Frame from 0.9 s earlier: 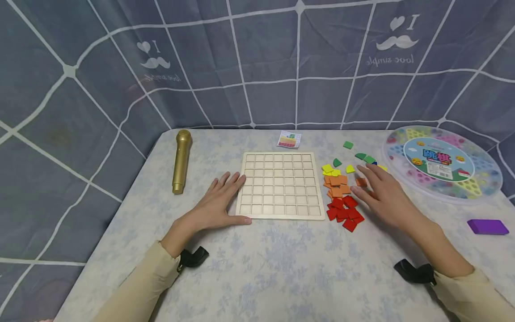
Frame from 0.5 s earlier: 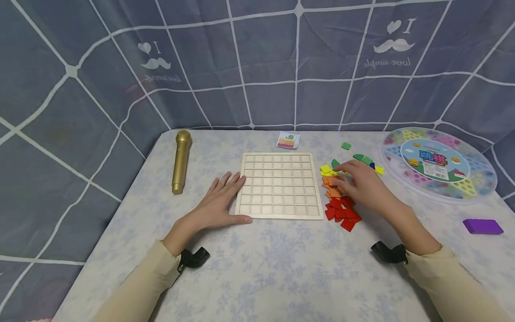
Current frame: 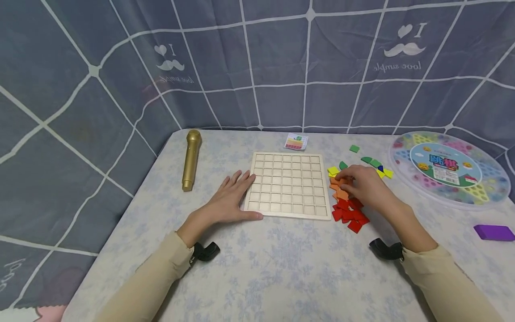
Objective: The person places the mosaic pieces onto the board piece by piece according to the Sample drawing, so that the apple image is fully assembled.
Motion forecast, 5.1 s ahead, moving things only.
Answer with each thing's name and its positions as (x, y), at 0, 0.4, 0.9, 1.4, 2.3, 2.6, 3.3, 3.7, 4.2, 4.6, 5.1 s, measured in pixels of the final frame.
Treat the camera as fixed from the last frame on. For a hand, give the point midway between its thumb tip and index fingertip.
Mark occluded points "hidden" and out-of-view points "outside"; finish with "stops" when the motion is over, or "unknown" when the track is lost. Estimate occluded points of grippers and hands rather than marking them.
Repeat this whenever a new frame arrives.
orange square tile: (341, 182) (340, 179) (314, 183) (307, 189) stops
orange square tile: (348, 182) (348, 182) (348, 182) (348, 182) (348, 182) (348, 182) (347, 182) (347, 179) (320, 183) (303, 185) (297, 190)
right hand: (336, 185) (335, 180) (309, 179) (304, 188) (325, 175) (340, 176) (344, 182) (343, 179) (318, 181) (301, 182) (297, 187)

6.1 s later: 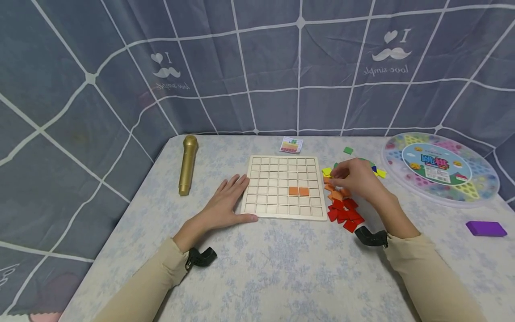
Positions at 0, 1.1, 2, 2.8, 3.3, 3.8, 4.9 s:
orange square tile: (327, 181) (321, 176) (302, 183) stops
orange square tile: (360, 185) (360, 185) (360, 185) (361, 185) (361, 185) (359, 185) (319, 186)
right hand: (328, 181) (317, 177) (302, 181) (335, 171) (356, 180) (359, 187) (320, 188)

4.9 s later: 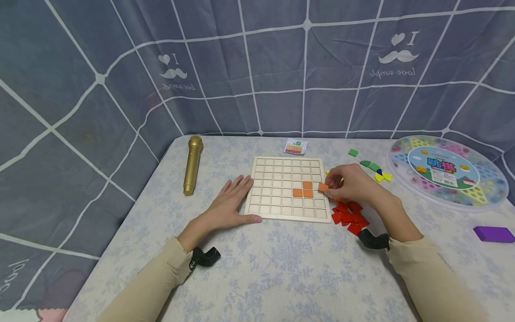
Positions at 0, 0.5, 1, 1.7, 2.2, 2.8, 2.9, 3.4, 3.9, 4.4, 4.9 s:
orange square tile: (323, 188) (305, 185) (297, 185) stops
yellow square tile: (342, 178) (342, 178) (342, 178) (342, 178) (342, 178) (343, 179) (343, 179) (321, 174) (298, 177) stops
right hand: (324, 190) (305, 187) (297, 186) (307, 182) (340, 175) (340, 181) (341, 180) (318, 177) (295, 178) (300, 175) (333, 170)

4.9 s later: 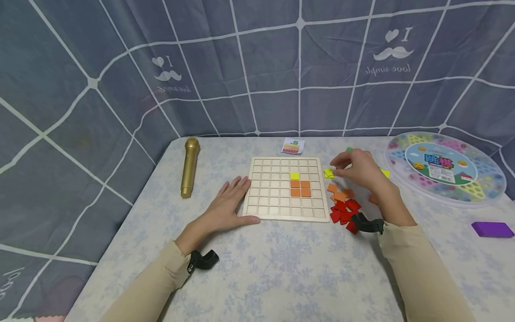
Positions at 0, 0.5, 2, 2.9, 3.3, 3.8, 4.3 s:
yellow square tile: (328, 172) (328, 172) (275, 170) (266, 174) stops
right hand: (330, 169) (327, 175) (272, 167) (272, 171) (315, 173) (325, 176) (325, 176)

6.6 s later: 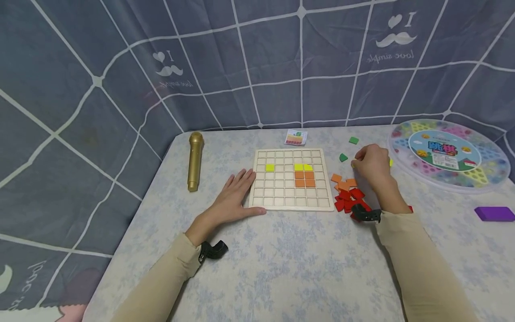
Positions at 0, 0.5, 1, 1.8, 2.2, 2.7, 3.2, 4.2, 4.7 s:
yellow quarter-circle tile: (355, 161) (354, 161) (353, 167) (314, 163) (292, 166) stops
right hand: (352, 161) (351, 163) (351, 163) (311, 157) (290, 159) (286, 164) (295, 160) (340, 158) (337, 158)

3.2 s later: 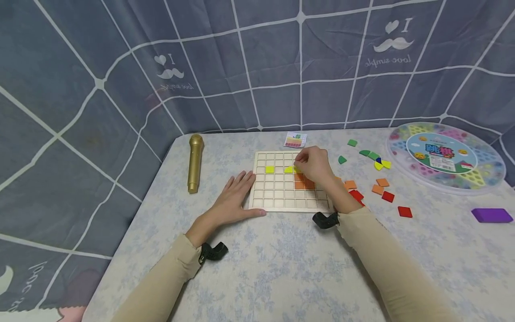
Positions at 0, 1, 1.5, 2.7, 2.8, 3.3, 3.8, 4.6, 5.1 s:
green quarter-circle tile: (342, 160) (340, 159) (336, 159) (296, 162) stops
right hand: (294, 162) (339, 160) (336, 160) (294, 158) (294, 159) (292, 161) (323, 149) (369, 157) (360, 155)

